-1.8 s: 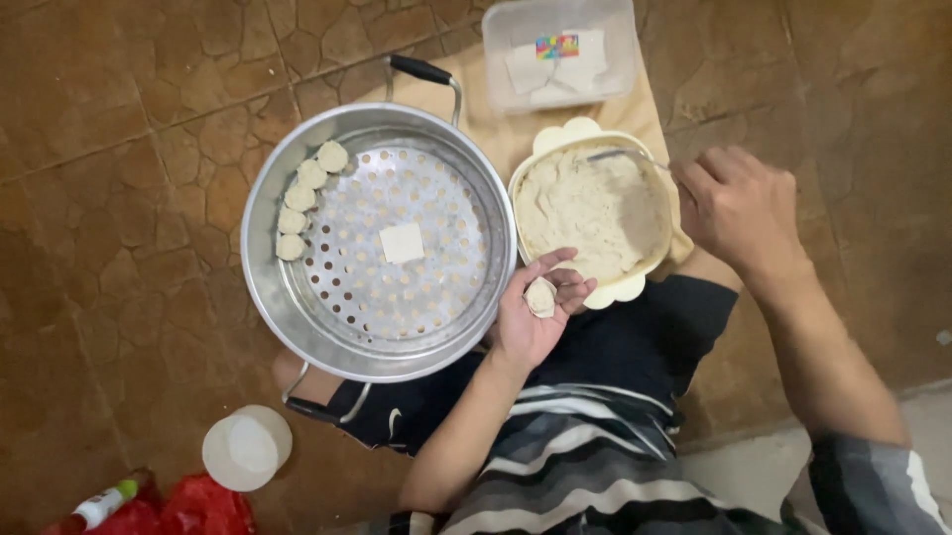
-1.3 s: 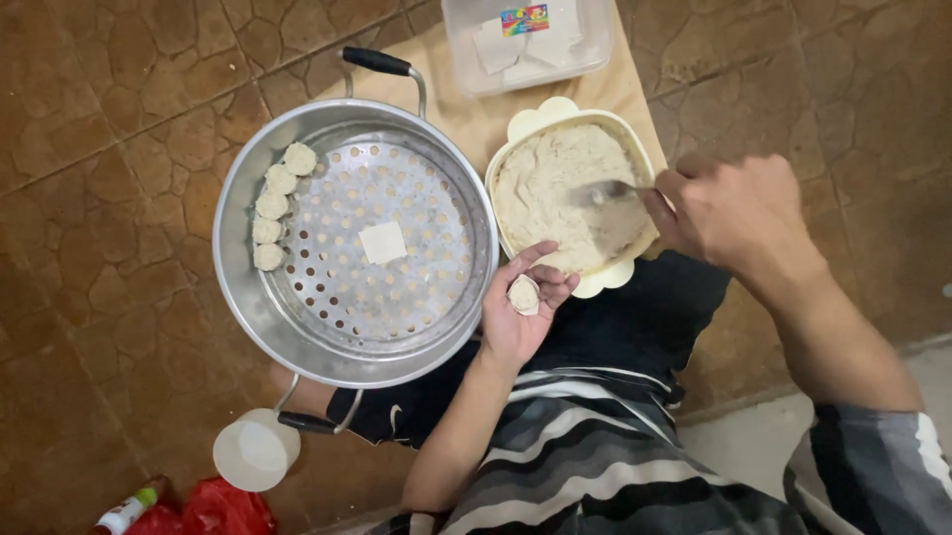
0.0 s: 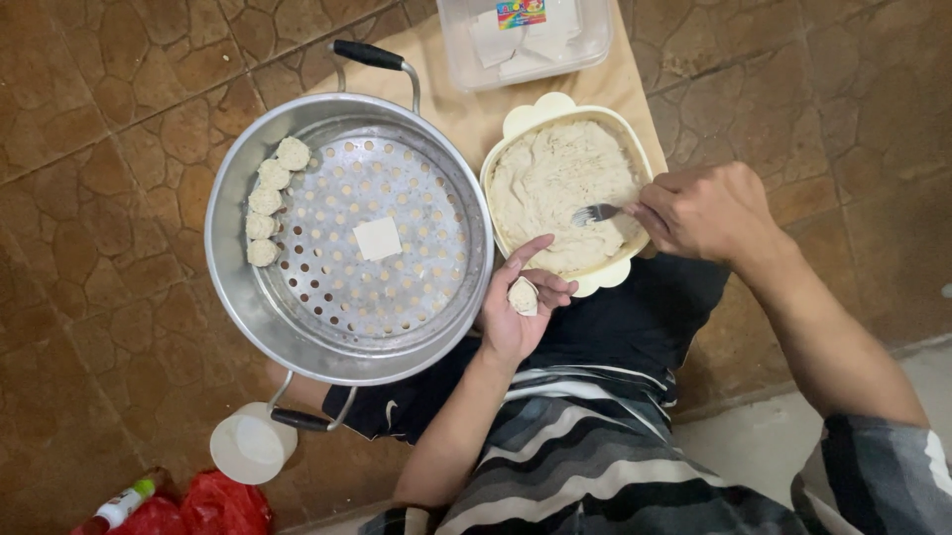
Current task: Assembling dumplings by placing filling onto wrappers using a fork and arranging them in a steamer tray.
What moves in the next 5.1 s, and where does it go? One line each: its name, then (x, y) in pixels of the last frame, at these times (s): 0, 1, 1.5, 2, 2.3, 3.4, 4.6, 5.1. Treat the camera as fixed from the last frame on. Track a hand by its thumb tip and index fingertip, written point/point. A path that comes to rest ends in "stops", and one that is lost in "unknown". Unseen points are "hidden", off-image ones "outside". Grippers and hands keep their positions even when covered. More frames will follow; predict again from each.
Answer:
metal fork: (625, 210) (617, 216) (623, 211) (619, 197) (619, 190) (603, 193) (531, 248) (531, 253)
open-topped dumpling: (522, 296) (520, 290) (527, 283) (523, 275) (509, 271) (481, 240) (447, 304) (441, 295)
left hand: (514, 264)/(550, 239) (510, 258)/(541, 233) (516, 252)/(547, 227) (516, 245)/(544, 224) (502, 243)/(526, 220) (463, 210)/(485, 176) (430, 264)/(431, 226) (401, 252)/(423, 229)
right hand: (638, 195)/(663, 201) (627, 208)/(657, 214) (638, 205)/(664, 211) (642, 186)/(651, 189) (641, 181)/(652, 182) (635, 191)/(662, 211) (576, 242)/(540, 235) (574, 242)/(540, 241)

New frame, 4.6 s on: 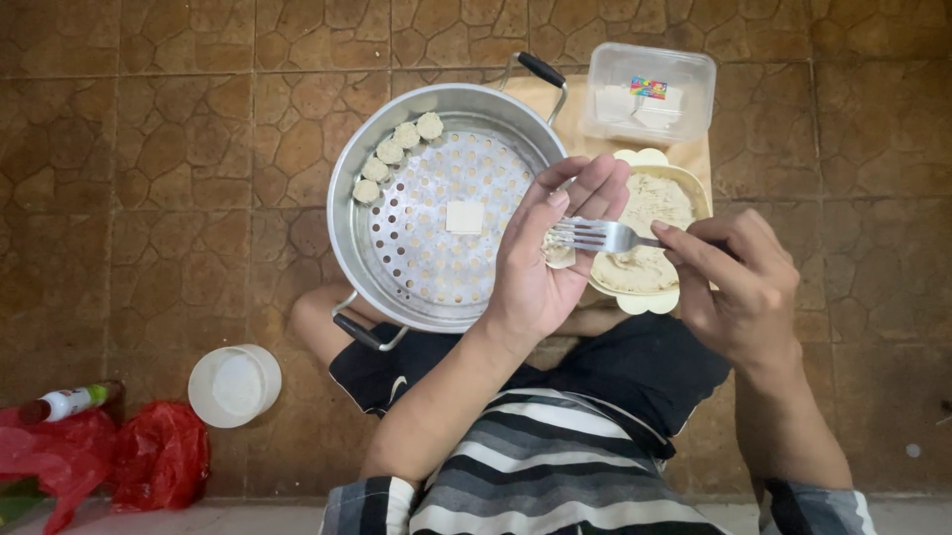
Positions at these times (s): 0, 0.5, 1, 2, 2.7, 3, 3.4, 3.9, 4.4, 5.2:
metal fork: (637, 239) (635, 244) (625, 249) (645, 267) (653, 268) (631, 266) (632, 265) (634, 269) (628, 265) (646, 271)
open-topped dumpling: (558, 247) (555, 237) (553, 244) (538, 240) (538, 242) (538, 252) (545, 245) (551, 250) (545, 248) (542, 243)
left hand: (561, 202)/(583, 164) (537, 182)/(574, 163) (549, 191)/(568, 163) (531, 188)/(543, 166) (531, 199)/(547, 162) (534, 210)/(544, 172) (512, 189)/(563, 155) (556, 218)/(572, 179) (534, 195)/(554, 162) (550, 204)/(564, 157)
right hand: (678, 249)/(658, 224) (677, 248)/(656, 228) (658, 265)/(637, 240) (687, 270)/(662, 250) (709, 277)/(676, 252) (679, 278)/(651, 252) (682, 281)/(655, 252) (694, 285)/(661, 255) (685, 276)/(659, 251) (701, 277)/(674, 253)

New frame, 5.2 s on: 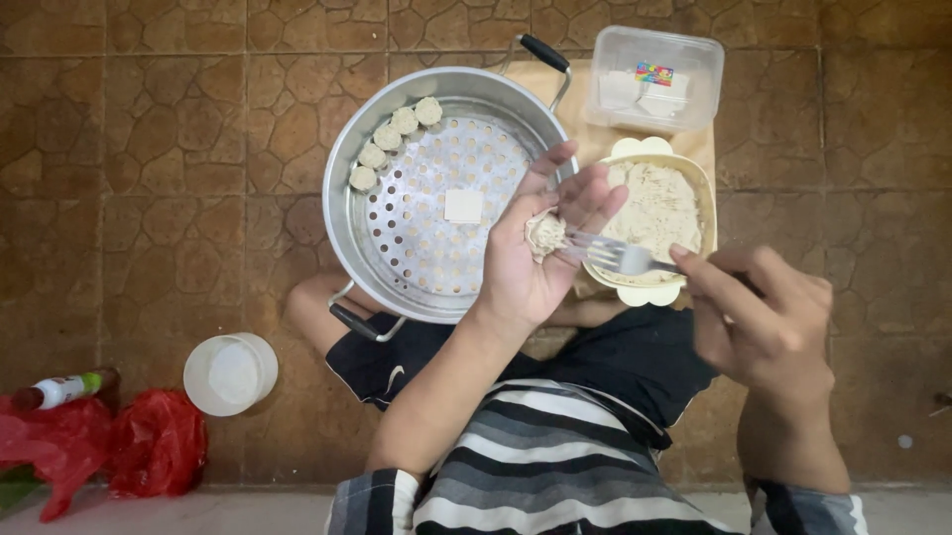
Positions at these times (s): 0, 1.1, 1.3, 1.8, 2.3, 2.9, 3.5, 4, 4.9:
metal fork: (650, 265) (648, 256) (632, 257) (639, 264) (634, 270) (633, 265) (629, 275) (631, 269) (619, 266)
left hand: (553, 195)/(570, 146) (550, 192)/(569, 132) (542, 180)/(583, 147) (559, 204)/(564, 160) (554, 208)/(563, 146) (550, 189)/(555, 144) (533, 178)/(537, 146) (533, 192)/(565, 137) (555, 206)/(563, 157)
right hand: (705, 271)/(679, 247) (707, 259)/(680, 243) (696, 268)/(661, 244) (690, 282)/(663, 253) (694, 283)/(661, 258) (700, 284)/(664, 252) (685, 278)/(659, 258) (689, 273)/(661, 253) (665, 280)/(639, 256)

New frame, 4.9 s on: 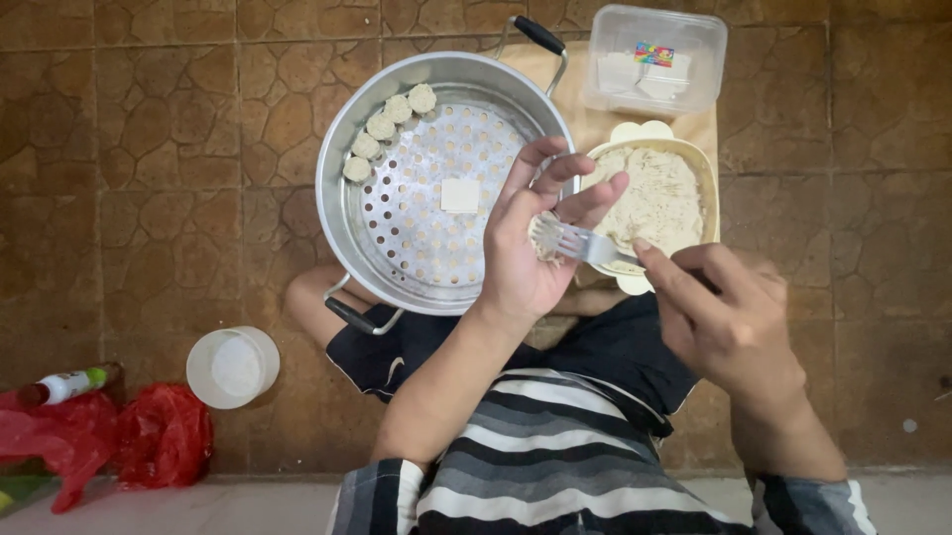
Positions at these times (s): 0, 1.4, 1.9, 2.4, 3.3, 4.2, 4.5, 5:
metal fork: (617, 254) (643, 260) (632, 258) (618, 258) (631, 251) (631, 256) (608, 256) (647, 251)
open-topped dumpling: (546, 236) (525, 219) (529, 223) (527, 221) (532, 223) (542, 234) (541, 237) (547, 230)
left hand: (551, 194)/(559, 143) (532, 180)/(529, 135) (533, 178)/(531, 139) (533, 180)/(534, 141) (542, 176)/(550, 130) (547, 190)/(551, 147) (549, 198)/(557, 154) (546, 216)/(575, 138)
right hand: (665, 268)/(638, 244) (695, 266)/(670, 245) (678, 262)/(659, 244) (673, 255)/(646, 245) (693, 250)/(663, 235) (678, 262)/(655, 243) (658, 266)/(632, 244) (703, 256)/(677, 236)

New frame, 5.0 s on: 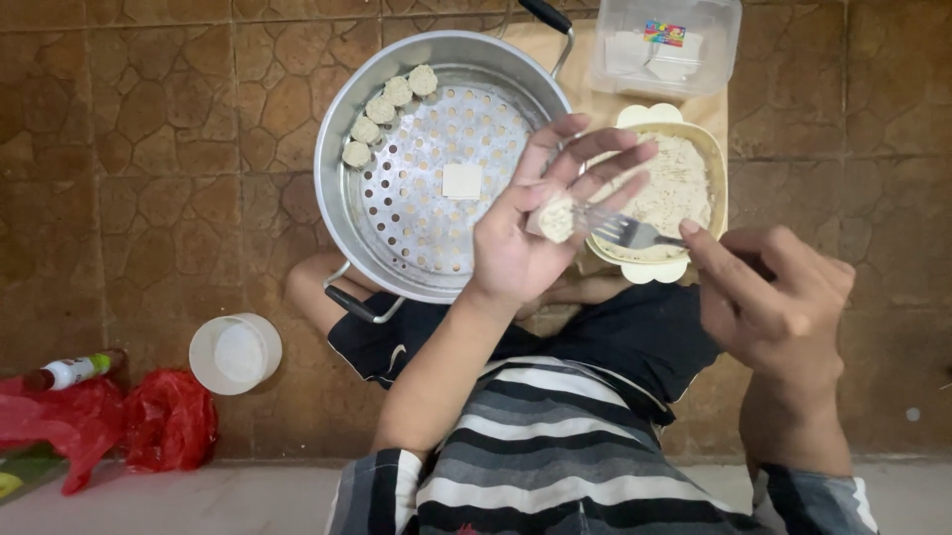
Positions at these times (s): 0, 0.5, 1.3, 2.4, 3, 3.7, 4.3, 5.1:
metal fork: (657, 239) (637, 250) (648, 252) (645, 242) (637, 255) (645, 251) (649, 249) (630, 255)
left hand: (554, 203)/(587, 120) (563, 185)/(573, 134) (555, 184)/(565, 132) (551, 168)/(556, 103) (555, 182)/(555, 123) (545, 188)/(542, 126) (561, 180)/(573, 119) (555, 177)/(556, 138)
right hand: (716, 246)/(690, 225) (679, 259)/(658, 244) (686, 264)/(667, 242) (698, 238)/(675, 225) (678, 268)/(660, 248) (681, 270)/(668, 247) (699, 253)/(678, 234) (672, 258)/(652, 244)

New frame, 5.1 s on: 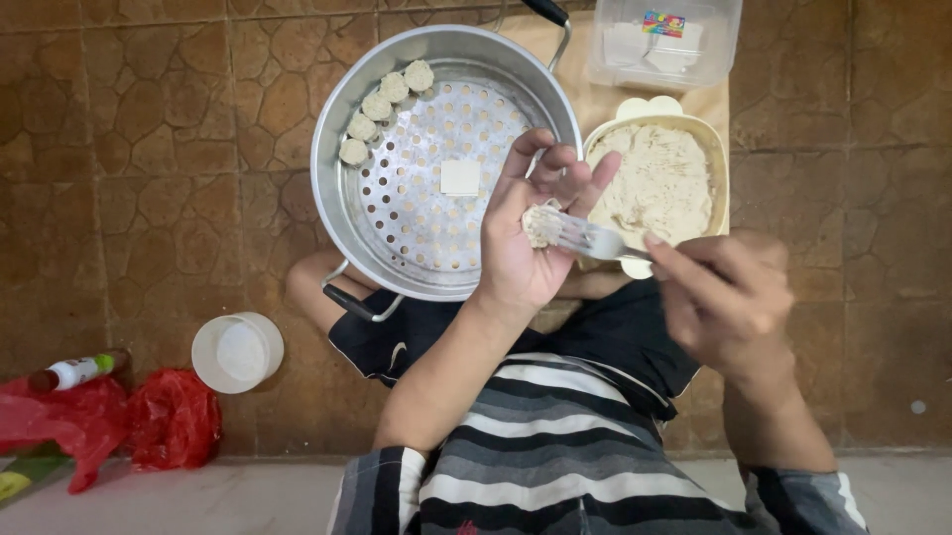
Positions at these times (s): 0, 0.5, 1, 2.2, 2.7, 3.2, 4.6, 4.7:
metal fork: (625, 250) (636, 242) (622, 252) (633, 239) (632, 247) (641, 249) (727, 241) (716, 242)
left hand: (546, 173)/(546, 134) (549, 167)/(576, 122) (553, 189)/(562, 134) (547, 173)/(558, 110) (536, 170)/(539, 129) (533, 172)/(535, 128) (546, 168)/(574, 138) (549, 169)/(577, 140)
right hand: (668, 252)/(647, 239) (690, 238)/(667, 229) (655, 262)/(642, 244) (677, 245)/(659, 225) (684, 247)/(660, 237) (687, 249)/(668, 235) (750, 239)/(803, 270) (734, 245)/(780, 269)

